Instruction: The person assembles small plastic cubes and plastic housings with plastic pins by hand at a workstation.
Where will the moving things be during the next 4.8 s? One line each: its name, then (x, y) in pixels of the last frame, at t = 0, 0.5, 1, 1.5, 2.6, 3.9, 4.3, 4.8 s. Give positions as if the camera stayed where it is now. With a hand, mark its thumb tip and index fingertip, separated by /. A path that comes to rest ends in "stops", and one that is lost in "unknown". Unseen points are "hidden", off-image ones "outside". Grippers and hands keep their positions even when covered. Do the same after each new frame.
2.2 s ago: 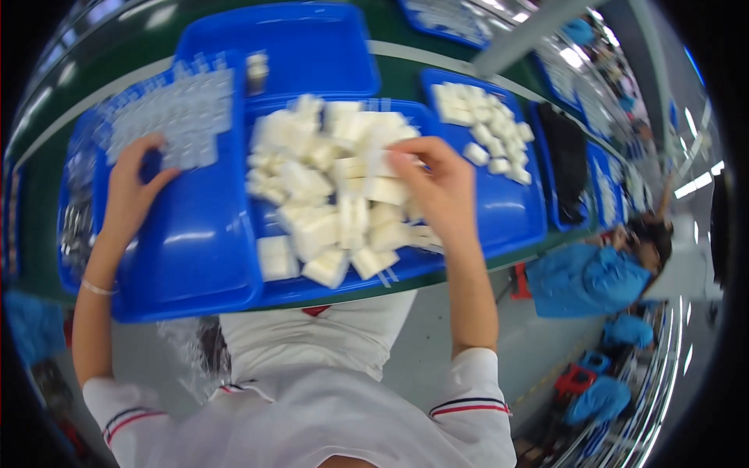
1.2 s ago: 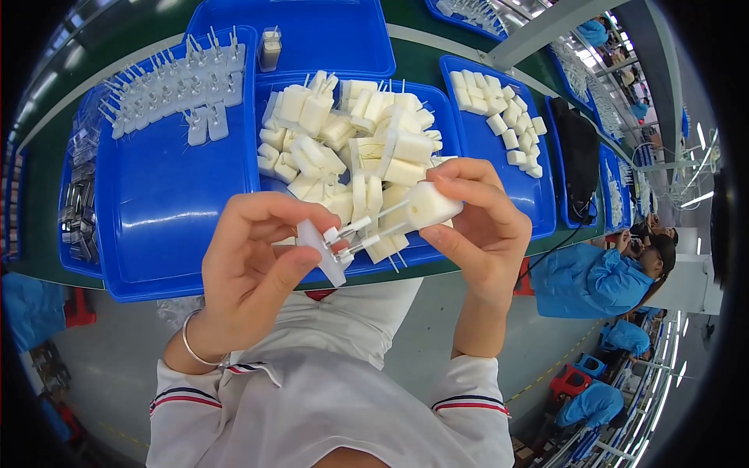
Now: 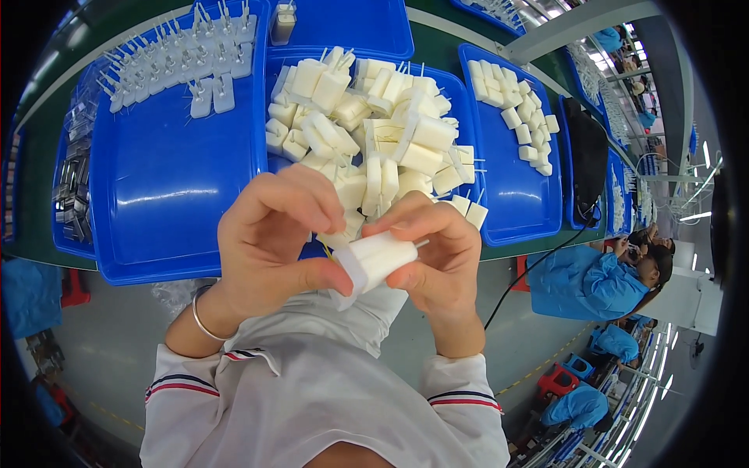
translucent base with two pins: (348, 278) (377, 315) (308, 215) (344, 227) (349, 245) (347, 177) stops
white cube: (380, 257) (385, 267) (345, 236) (375, 239) (385, 258) (364, 153) stops
white cube: hidden (544, 157) (521, 154) (454, 215) (427, 237) (362, 126) stops
left hand: (346, 297)/(319, 228) (352, 300)/(373, 299) (328, 247)/(311, 197) (357, 253)/(345, 199) (362, 274)/(351, 219) (598, 390)/(606, 311) (56, 273)/(67, 256) (210, 118)/(193, 90)
right hand: (391, 280)/(398, 227) (400, 249)/(395, 239) (530, 164)/(533, 151) (460, 232)/(458, 191) (422, 269)/(439, 214) (423, 128)/(438, 109) (479, 136)/(491, 128) (562, 146)/(564, 143)

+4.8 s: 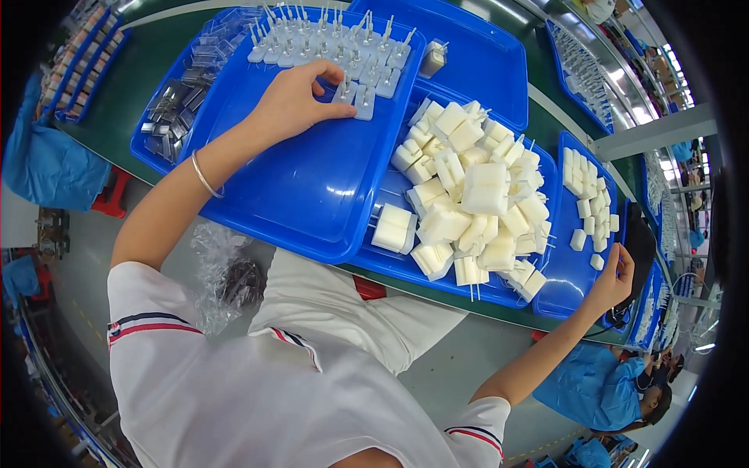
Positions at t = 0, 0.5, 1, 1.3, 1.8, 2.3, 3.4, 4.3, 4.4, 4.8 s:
translucent base with two pins: (344, 94) (326, 97) (461, 272) (452, 276) (458, 288) (461, 288) (450, 264) (452, 307) (455, 307) (460, 304)
white cube: (578, 240) (578, 240) (542, 252) (528, 257) (522, 261) (511, 262) (480, 251) (479, 316) (479, 317) (489, 309)
white cube: hidden hidden hidden hidden hidden hidden (591, 227) (530, 278) (523, 285) (524, 283)
left hand: (349, 111)/(339, 79) (315, 103)/(320, 79) (452, 282)/(469, 236) (447, 285)/(464, 239) (454, 301)/(474, 262) (454, 290)/(470, 267) (446, 265)/(460, 250) (444, 308)/(462, 276) (446, 306)/(466, 274) (455, 301)/(472, 287)
right hand: (618, 245)/(620, 244) (595, 239)/(602, 239) (534, 265)/(556, 243) (523, 270)/(539, 255) (516, 279)/(543, 249) (500, 273)/(531, 244) (589, 225)/(597, 224) (514, 301)/(540, 275) (509, 306)/(529, 282) (526, 291)/(543, 266)

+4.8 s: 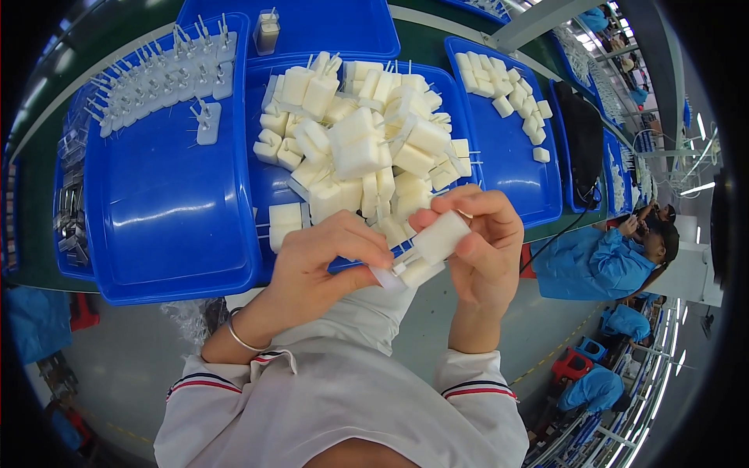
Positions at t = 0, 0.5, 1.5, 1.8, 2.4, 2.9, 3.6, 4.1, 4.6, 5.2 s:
translucent base with two pins: (387, 278) (388, 285) (379, 277) (441, 188) hidden hidden hidden hidden hidden hidden
white cube: (421, 270) (414, 262) (414, 265) (467, 190) (427, 181) stops
white cube: (441, 236) (420, 221) (402, 254) (465, 168) (410, 162) stops
translucent base with two pins: (208, 123) (208, 123) (208, 123) (208, 123) (190, 122) (290, 266) (355, 275) (370, 270) (369, 305) (375, 290)
white cube: hidden hidden hidden hidden (511, 110) (515, 144) (451, 206) (433, 224) (436, 256) (411, 254)
left hand: (379, 278)/(386, 261) (381, 282)/(386, 269) (381, 281)/(363, 242) (241, 190)/(218, 157) (175, 142)/(173, 115) (257, 260)/(252, 218) (342, 272)/(349, 237) (365, 270)/(369, 235) (368, 325)/(359, 284) (373, 321)/(357, 272)
right hand: (451, 241)/(460, 204) (442, 211)/(436, 194) (394, 292)/(421, 258) (473, 175)/(495, 152) (518, 112)/(524, 108) (511, 151)/(519, 131) (445, 228)/(460, 198) (444, 236)/(449, 214) (460, 282)/(462, 229) (436, 266)/(434, 196)

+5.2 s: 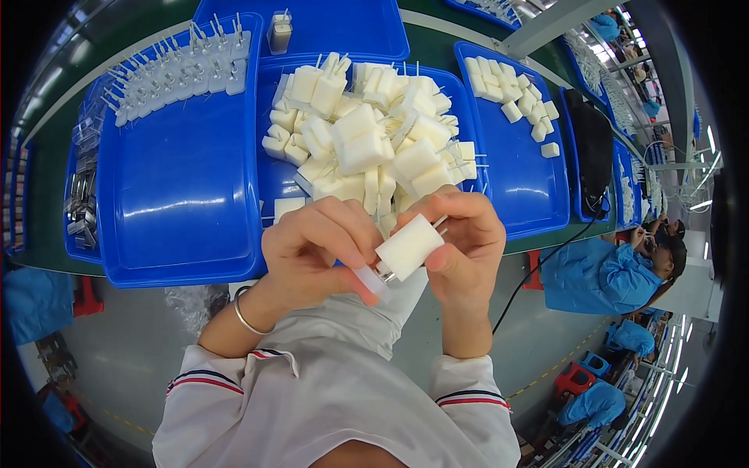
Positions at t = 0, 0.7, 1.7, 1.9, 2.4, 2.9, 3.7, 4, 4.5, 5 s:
translucent base with two pins: (371, 280) (400, 267) (359, 218) (363, 232) (375, 239) (374, 239) (319, 274) (206, 283) (55, 275) (43, 272)
white cube: (410, 247) (418, 255) (391, 230) (395, 240) (404, 244) (407, 263) (376, 275) (256, 272) (75, 255) (63, 255)
white cube: (550, 150) (550, 150) (458, 200) (460, 209) (448, 230) (423, 238) (376, 254) (233, 255) (39, 266) (33, 261)
clear plastic housing: hidden hidden hidden hidden hidden hidden hidden hidden (92, 150) (50, 195)
left hand: (369, 312)/(355, 262) (383, 290)/(412, 306) (376, 245)/(346, 188) (381, 259)/(354, 200) (391, 266)/(373, 214) (385, 273)/(371, 215) (364, 298)/(336, 236) (260, 306)/(232, 246) (61, 263)/(56, 241) (53, 250)/(51, 239)
right hand: (434, 259)/(435, 191) (446, 238)/(439, 220) (468, 200)/(474, 171) (473, 201)/(479, 177) (456, 230)/(464, 200) (413, 266)/(432, 221) (364, 315)/(374, 234) (247, 297)/(240, 223) (94, 161)/(89, 143) (58, 196)/(47, 187)

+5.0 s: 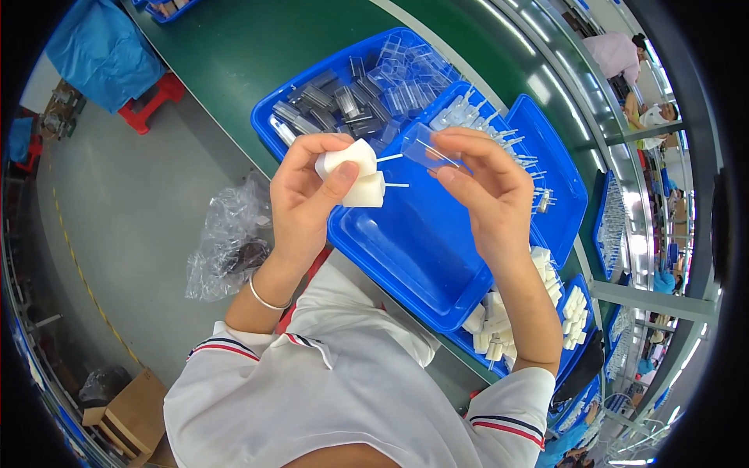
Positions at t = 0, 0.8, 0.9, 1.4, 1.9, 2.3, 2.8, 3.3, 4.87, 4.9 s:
translucent base with two pins: (324, 167) (407, 203) (417, 213) (428, 221) (448, 269) (495, 246) (387, 238) (317, 223) (430, 285) (428, 282)
white cube: (364, 191) (445, 227) (453, 238) (462, 245) (466, 288) (506, 267) (416, 234) (338, 205) (452, 272) (452, 275)
white cube: (352, 159) (433, 198) (443, 210) (450, 220) (477, 263) (518, 241) (418, 243) (354, 227) (449, 296) (445, 299)
clear plastic housing: (429, 149) (477, 206) (484, 215) (486, 224) (488, 264) (524, 244) (451, 235) (361, 226) (458, 296) (455, 300)
smoky gray plastic housing: hidden hidden hidden hidden hidden hidden hidden (371, 131) (483, 274) (475, 278)
left hand: (353, 166)/(346, 143) (438, 215)/(432, 180) (443, 224)/(442, 191) (457, 225)/(462, 213) (445, 275)/(455, 246) (493, 233)/(494, 202) (409, 252)/(416, 219) (339, 217)/(311, 179) (429, 283)/(447, 236) (429, 280)/(445, 237)
right hand: (445, 173)/(441, 144) (470, 232)/(478, 202) (474, 239)/(489, 210) (478, 246)/(496, 224) (484, 284)/(499, 265) (520, 255)/(528, 234) (443, 195)/(427, 214) (401, 133)/(384, 118) (478, 292)/(485, 278) (476, 294)/(483, 281)

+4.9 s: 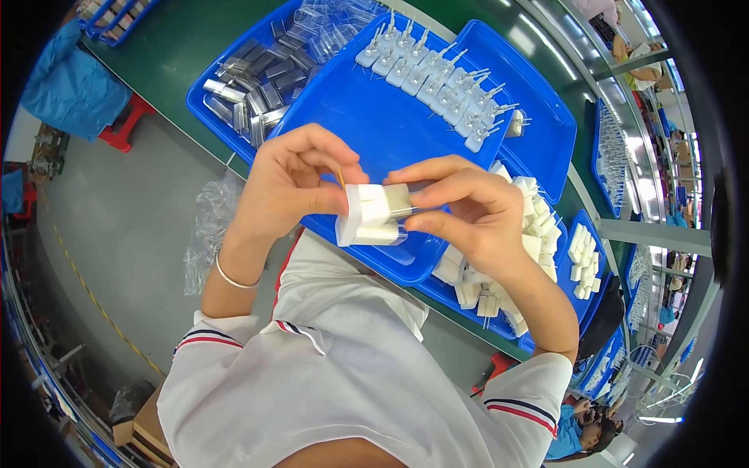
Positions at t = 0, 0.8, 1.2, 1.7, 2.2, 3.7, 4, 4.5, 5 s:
translucent base with two pins: (348, 215) (531, 128) (535, 147) (532, 143) (531, 146) stops
white cube: (377, 202) (543, 130) (546, 146) (542, 141) (541, 144) stops
white cube: (374, 234) (537, 140) (541, 154) (537, 149) (537, 152) stops
clear plastic housing: (387, 234) (540, 144) hidden hidden hidden hidden hidden hidden hidden
smoky gray plastic housing: (404, 200) (548, 133) hidden hidden hidden hidden hidden hidden hidden
bunch of smoky gray plastic housings: (247, 80) (247, 80) (247, 80) (247, 80) (271, 80) (273, 68) (262, 46) (414, 206) (403, 202)
left hand: (349, 212)/(358, 158) (444, 293)/(457, 286) (349, 131)/(345, 113) (255, 134)/(275, 59) (272, 124)/(292, 57) (274, 85)/(289, 49) (272, 59)/(280, 25) (403, 251)/(464, 220) (224, 134)/(254, 75)
right hand: (414, 223)/(413, 201) (552, 127)/(552, 119) (550, 141)/(550, 135) (546, 135)/(547, 131) (548, 140)/(548, 138) (547, 146)/(547, 144) stops

